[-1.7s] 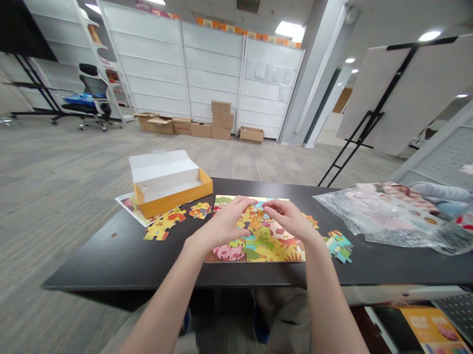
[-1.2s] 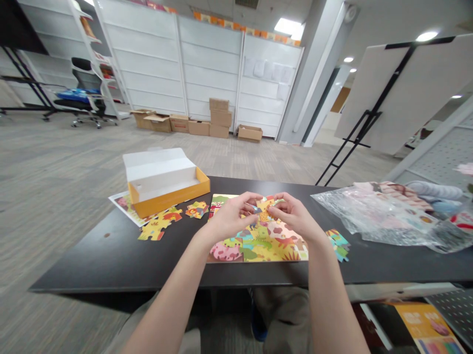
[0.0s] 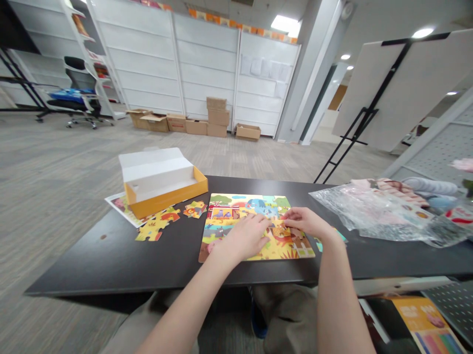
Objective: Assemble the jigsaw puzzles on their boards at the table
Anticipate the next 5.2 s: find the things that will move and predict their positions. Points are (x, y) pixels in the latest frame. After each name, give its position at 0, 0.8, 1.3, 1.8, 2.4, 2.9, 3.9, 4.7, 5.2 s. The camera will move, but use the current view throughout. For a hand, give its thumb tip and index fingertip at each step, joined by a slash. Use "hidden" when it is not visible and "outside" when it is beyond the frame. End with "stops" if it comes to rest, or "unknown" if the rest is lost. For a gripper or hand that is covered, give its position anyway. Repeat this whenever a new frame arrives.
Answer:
yellow jigsaw piece with small animal print: (279, 229) (281, 230) (279, 226) (256, 211) (229, 212) (232, 213) stops
left hand: (267, 238)/(271, 229) (276, 247)/(276, 236) (275, 240)/(273, 232) (247, 211)/(252, 208) (219, 209)/(222, 206) (222, 208)/(225, 207) (227, 215)/(232, 210) (212, 207)/(219, 201) (199, 215)/(203, 201)
right hand: (281, 224)/(284, 222) (281, 228)/(284, 223) (282, 215)/(287, 215) (261, 203)/(267, 204) (253, 204)/(253, 204) (257, 206)/(258, 207) (261, 212)/(261, 213) stops

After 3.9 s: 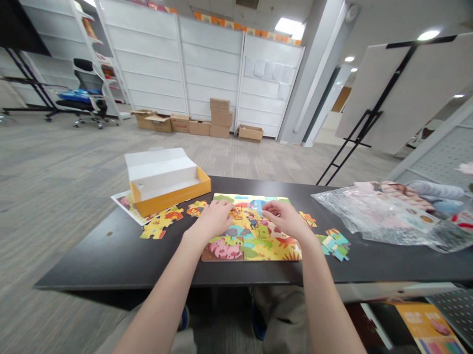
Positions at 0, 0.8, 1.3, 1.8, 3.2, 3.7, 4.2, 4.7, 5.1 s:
yellow, red and green jigsaw piece: (196, 208) (199, 208) (201, 208) (214, 205) (284, 226) (284, 226) (282, 226) (302, 224) (305, 225)
left hand: (230, 215)/(234, 211) (215, 207)/(222, 201) (202, 215)/(206, 201) (218, 210)/(221, 190) (276, 244)/(276, 234) (278, 246)/(277, 236) stops
right hand: (263, 213)/(263, 214) (267, 213)/(266, 214) (266, 214)/(267, 214) (266, 212)/(266, 213) (285, 224)/(286, 220) (282, 231)/(282, 221) (284, 226)/(286, 220) (303, 236)/(308, 236) (305, 232)/(309, 233)

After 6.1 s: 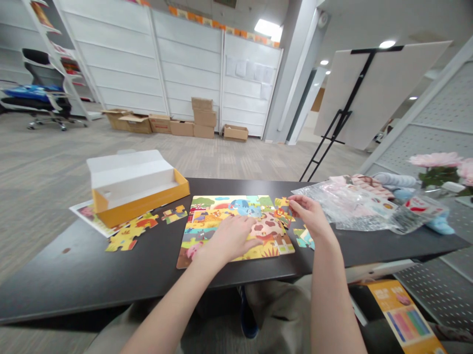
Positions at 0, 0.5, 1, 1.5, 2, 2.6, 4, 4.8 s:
yellow, red and green jigsaw piece: (283, 206) (272, 213) (287, 216) (306, 214) hidden hidden (307, 217) (307, 217)
orange and yellow jigsaw piece: (286, 218) (286, 218) (286, 218) (286, 218) (285, 214) (287, 210) (282, 233) (275, 234)
yellow jigsaw piece with dark figure: hidden (251, 207) (251, 207) (249, 207) (250, 212) (266, 232) stops
left hand: (262, 241)/(255, 227) (252, 213)/(249, 201) (248, 214)/(247, 201) (245, 214)/(244, 201) (246, 218)/(245, 205) (268, 242)/(267, 233) (264, 234)/(264, 226) (264, 235)/(264, 226)
right hand: (286, 201)/(286, 202) (273, 213)/(275, 208) (286, 218)/(291, 215) (309, 209)/(310, 205) (281, 214)/(289, 214) (284, 211)/(290, 211) (282, 241)/(282, 234) (277, 243)/(280, 235)

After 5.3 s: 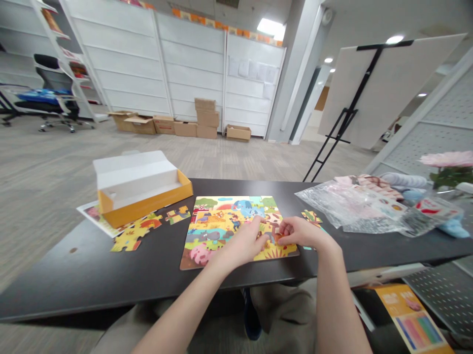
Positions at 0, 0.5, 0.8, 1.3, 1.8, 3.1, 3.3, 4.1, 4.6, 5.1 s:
jigsaw piece with brown and green print: (178, 214) (178, 214) (182, 212) (178, 212) (188, 205) (201, 207) (200, 207) (198, 208) (195, 207) (201, 210)
orange and yellow jigsaw piece: (276, 234) (266, 222) (265, 206) (264, 204) (266, 203) (260, 206) (259, 206) stops
yellow jigsaw piece with dark figure: (267, 230) (262, 214) hidden hidden hidden hidden hidden hidden hidden hidden
left hand: (268, 235)/(268, 227) (257, 216)/(260, 210) (185, 211)/(185, 202) (177, 214)/(176, 208) (189, 200)/(187, 191) (195, 208)/(201, 199) (198, 207)/(200, 201) (200, 203)/(199, 202) (199, 210)/(196, 194) (198, 216)/(198, 209)
right hand: (278, 245)/(281, 236) (263, 220)/(263, 223) (264, 205)/(270, 210) (263, 205)/(271, 209) (265, 203)/(274, 208) (259, 206)/(265, 211) (257, 208)/(262, 209) (254, 209)/(261, 212) (252, 210)/(258, 211) (252, 211)/(257, 211)

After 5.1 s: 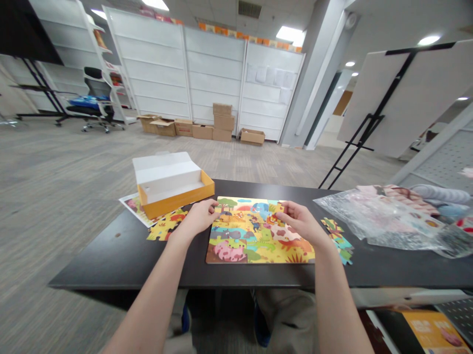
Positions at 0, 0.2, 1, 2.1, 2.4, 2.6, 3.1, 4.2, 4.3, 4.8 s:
orange and yellow jigsaw piece: (277, 210) (277, 211) (276, 211) (273, 212) (273, 213) (279, 211) (293, 211) (314, 216) stops
large yellow jigsaw piece: (160, 230) (160, 230) (160, 230) (159, 230) (161, 234) (165, 232) (218, 220) (249, 215) (250, 218) (267, 224)
left hand: (220, 215)/(220, 208) (220, 216)/(221, 211) (219, 215)/(228, 211) (168, 237)/(167, 220) (169, 240)/(168, 221) (170, 230)/(170, 218) (213, 216)/(212, 207) (244, 214)/(243, 205) (246, 216)/(245, 207) (258, 219)/(259, 212)
right hand: (275, 213)/(278, 214) (275, 213)/(277, 214) (274, 213)/(275, 213) (273, 212)/(274, 212) (271, 212)/(273, 212) (278, 212)/(279, 211) (296, 211)/(293, 205) (315, 214)/(321, 209) (307, 210)/(310, 206) (270, 217)/(270, 214)

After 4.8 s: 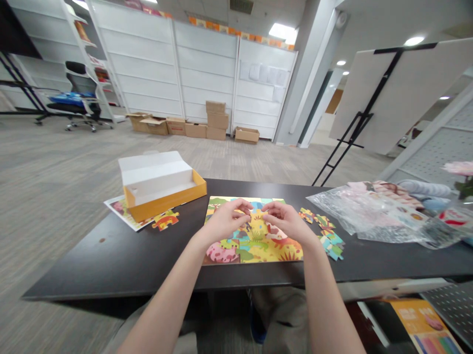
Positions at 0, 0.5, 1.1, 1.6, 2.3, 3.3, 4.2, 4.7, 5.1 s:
large yellow jigsaw piece: (257, 224) (274, 228) (266, 227) (263, 228) (262, 229) (261, 230) (262, 230) (262, 230) hidden
orange lion jigsaw piece: (166, 220) (167, 219) (169, 217) (169, 217) (171, 217) (179, 217) (276, 214) (279, 230) (278, 233)
left hand: (250, 218)/(252, 211) (203, 210)/(202, 209) (173, 217)/(168, 214) (170, 223)/(166, 217) (170, 223)/(168, 216) (181, 212)/(179, 205) (251, 224)/(255, 215) (257, 232)/(258, 231) (268, 238)/(272, 231)
right hand: (263, 216)/(263, 213) (276, 222)/(279, 220) (266, 221)/(269, 219) (263, 223)/(266, 222) (263, 229)/(265, 224) (261, 223)/(265, 225) (280, 215)/(283, 210) (281, 230)/(280, 222) (281, 232)/(281, 225)

